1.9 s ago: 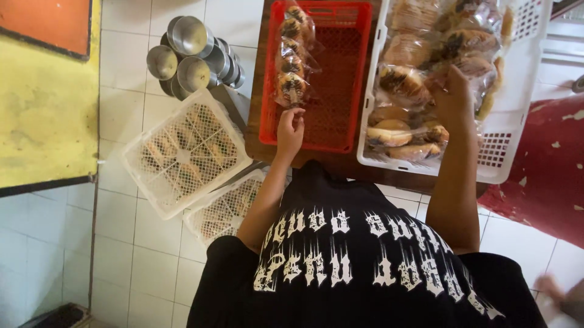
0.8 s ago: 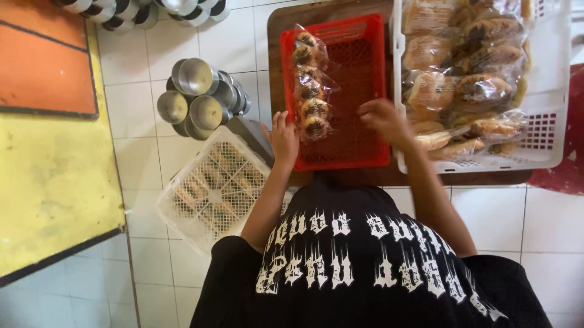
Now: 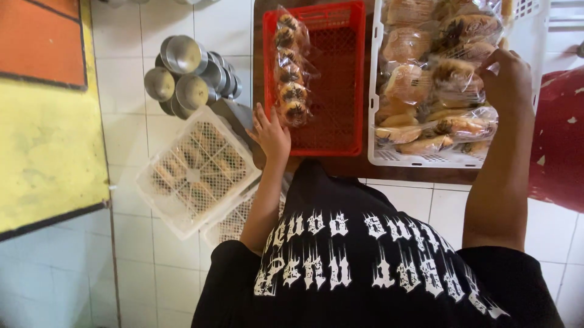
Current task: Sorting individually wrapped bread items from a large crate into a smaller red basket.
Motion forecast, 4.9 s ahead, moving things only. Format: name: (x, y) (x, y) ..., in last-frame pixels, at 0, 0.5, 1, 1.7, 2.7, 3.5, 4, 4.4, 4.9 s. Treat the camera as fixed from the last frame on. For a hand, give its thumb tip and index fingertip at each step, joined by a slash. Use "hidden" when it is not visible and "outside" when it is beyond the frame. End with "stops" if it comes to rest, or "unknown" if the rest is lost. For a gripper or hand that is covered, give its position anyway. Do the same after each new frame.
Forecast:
wrapped chocolate-topped bun: (456, 80) (309, 103) (286, 136) (293, 138) (291, 135) (284, 132) (282, 124) (286, 125) (287, 130)
wrapped chocolate-topped bun: (468, 53) (468, 53) (468, 53) (468, 53) (468, 53) (468, 53) (460, 64) (452, 74) (398, 127)
left hand: (284, 128)/(272, 107) (285, 120)/(285, 108) (272, 129)/(265, 116) (288, 132)/(282, 120) (285, 150)/(280, 131) (284, 144)/(273, 125) (281, 135)/(269, 122) (285, 135)/(272, 121) (285, 138)/(272, 126)
right hand: (480, 72)/(484, 71) (338, 116)/(337, 107) (306, 143)/(305, 130) (311, 109)/(311, 108) (302, 126)/(300, 130) (362, 84)/(357, 68) (472, 73)/(488, 56) (456, 86)/(455, 68) (410, 134)/(422, 125)

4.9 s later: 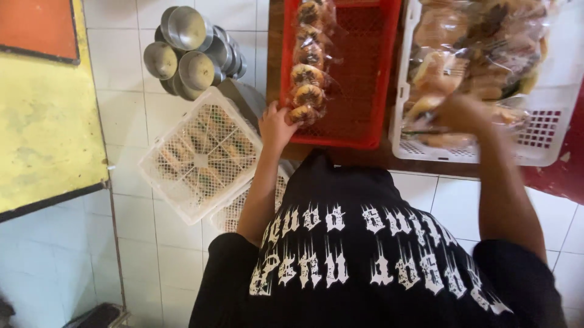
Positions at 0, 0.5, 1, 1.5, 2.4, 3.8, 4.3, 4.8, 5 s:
wrapped chocolate-topped bun: (303, 115) (304, 119) (303, 119) (315, 123) stops
wrapped chocolate-topped bun: (425, 114) (312, 129) (304, 134) (319, 138) stops
wrapped chocolate-topped bun: (516, 15) (516, 15) (516, 15) (516, 15) (516, 16) (369, 3) (362, 17) (367, 9) (367, 9)
left hand: (299, 123)/(286, 110) (300, 130)/(293, 115) (288, 124)/(293, 107) (289, 124)/(285, 104) (287, 119)/(277, 103) (300, 135)/(298, 123) (298, 142)/(294, 127) (297, 139)/(295, 123) (297, 135)/(296, 121)
right hand: (437, 121)/(451, 112) (316, 141)/(312, 125) (307, 144)/(316, 120) (333, 109)/(331, 108) (536, 32)/(555, 26) (385, 15)/(377, 6) (379, 23)/(378, 15) (401, 13)/outside outside

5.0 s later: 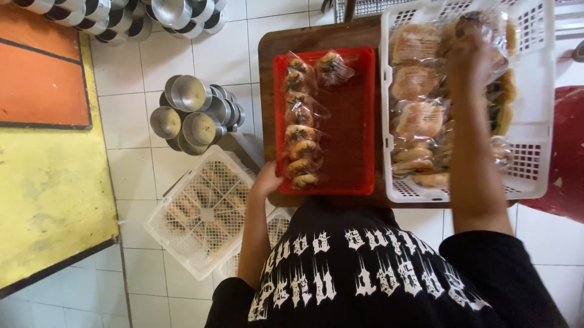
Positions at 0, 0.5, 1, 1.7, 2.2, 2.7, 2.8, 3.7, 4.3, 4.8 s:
wrapped chocolate-topped bun: (493, 66) (475, 67) (472, 65) (371, 48) (333, 86) (325, 85) stops
wrapped chocolate-topped bun: (479, 29) (479, 29) (479, 29) (479, 29) (479, 29) (479, 29) (479, 29) (466, 46) (453, 79) (331, 97)
left hand: (284, 176)/(283, 163) (284, 164)/(276, 154) (285, 166)/(277, 155) (289, 168)/(279, 155) (283, 174)/(275, 161) (280, 175)/(272, 161) (278, 174)/(270, 161) (281, 166)/(273, 155) (281, 171)/(275, 160) (282, 172)/(279, 160)
right hand: (458, 49)/(464, 27) (483, 58)/(501, 39) (482, 59)/(492, 50) (402, 46)/(395, 40) (349, 88)/(350, 83) (360, 108)/(363, 94) (424, 67)/(424, 69) (483, 48)/(493, 45) (447, 105)/(448, 103) (332, 113)/(337, 91)

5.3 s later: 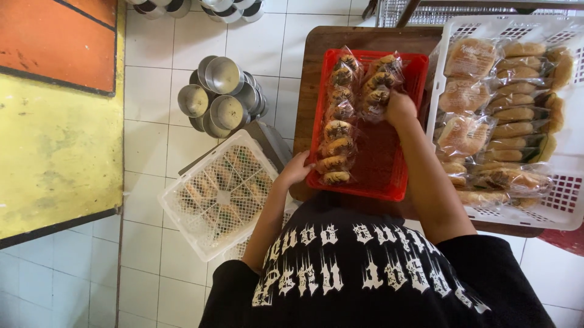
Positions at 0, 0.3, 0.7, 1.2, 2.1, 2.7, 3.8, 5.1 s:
wrapped chocolate-topped bun: (514, 179) (514, 179) (514, 179) (514, 179) (514, 179) (514, 182) (386, 108) (359, 140)
left hand: (314, 164)/(311, 151) (314, 164)/(311, 152) (314, 164)/(313, 152) (312, 162)/(310, 151) (305, 157)/(301, 145) (310, 158)/(303, 147) (311, 157)/(309, 145) (355, 162)/(349, 130)
right hand: (391, 105)/(392, 97) (387, 108)/(395, 88) (377, 107)/(398, 66) (367, 106)/(363, 86) (543, 178)/(553, 167) (519, 170)/(519, 158) (406, 118)/(407, 115) (365, 144)/(360, 144)

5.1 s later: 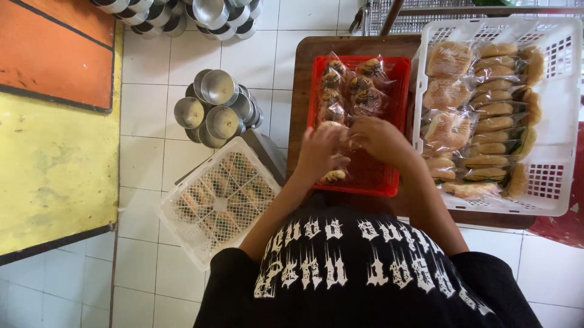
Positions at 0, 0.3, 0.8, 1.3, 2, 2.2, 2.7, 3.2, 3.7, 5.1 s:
wrapped chocolate-topped bun: (351, 137) (357, 136) (368, 127) (364, 117) (353, 118) stops
wrapped chocolate-topped bun: (471, 190) (471, 190) (471, 190) (471, 190) (471, 190) (471, 190) (450, 186) (457, 184) (450, 162) (362, 134)
left hand: (347, 156)/(340, 125) (351, 154)/(347, 134) (344, 145)/(342, 132) (349, 180)/(350, 175) (331, 167)/(330, 161) (326, 161)/(328, 154) (348, 151)/(351, 145) (377, 164)/(382, 158) (419, 170)/(410, 142) (369, 130)/(366, 122)
right hand: (356, 137)/(351, 138) (366, 128)/(360, 116) (369, 135)/(369, 117) (368, 123)/(370, 109) (359, 124)/(368, 100) (417, 130)/(422, 118) (465, 193)/(465, 177) (469, 184)/(463, 175) (476, 161)/(465, 153) (415, 159)/(410, 154)

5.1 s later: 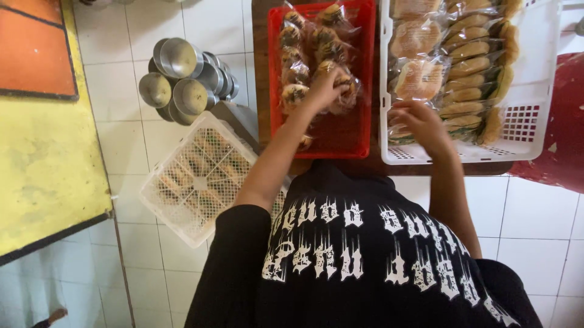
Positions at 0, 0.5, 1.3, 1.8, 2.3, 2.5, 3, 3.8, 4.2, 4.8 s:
wrapped chocolate-topped bun: (341, 91) (338, 91) (333, 100) (340, 103) (331, 100) (332, 100) (330, 94) stops
wrapped plain golden bun: (418, 80) (418, 80) (418, 80) (418, 80) (418, 80) (418, 80) (414, 75) (330, 106) (343, 116) (341, 119)
left hand: (348, 86)/(344, 77) (333, 106)/(330, 78) (319, 102)/(320, 96) (295, 106)/(296, 106) (289, 112)/(289, 105) (290, 113)/(288, 97) (358, 115)/(362, 102) (330, 113)/(316, 93) (334, 116)/(334, 96) (342, 106)/(328, 89)
right hand: (399, 112)/(394, 107) (426, 99)/(424, 95) (339, 108)/(338, 91) (344, 111)/(343, 98) (339, 97)/(341, 73) (418, 66)/(420, 54) (425, 74)/(426, 75) (414, 105)/(411, 98) (431, 68)/(430, 61) (430, 42)/(444, 30)

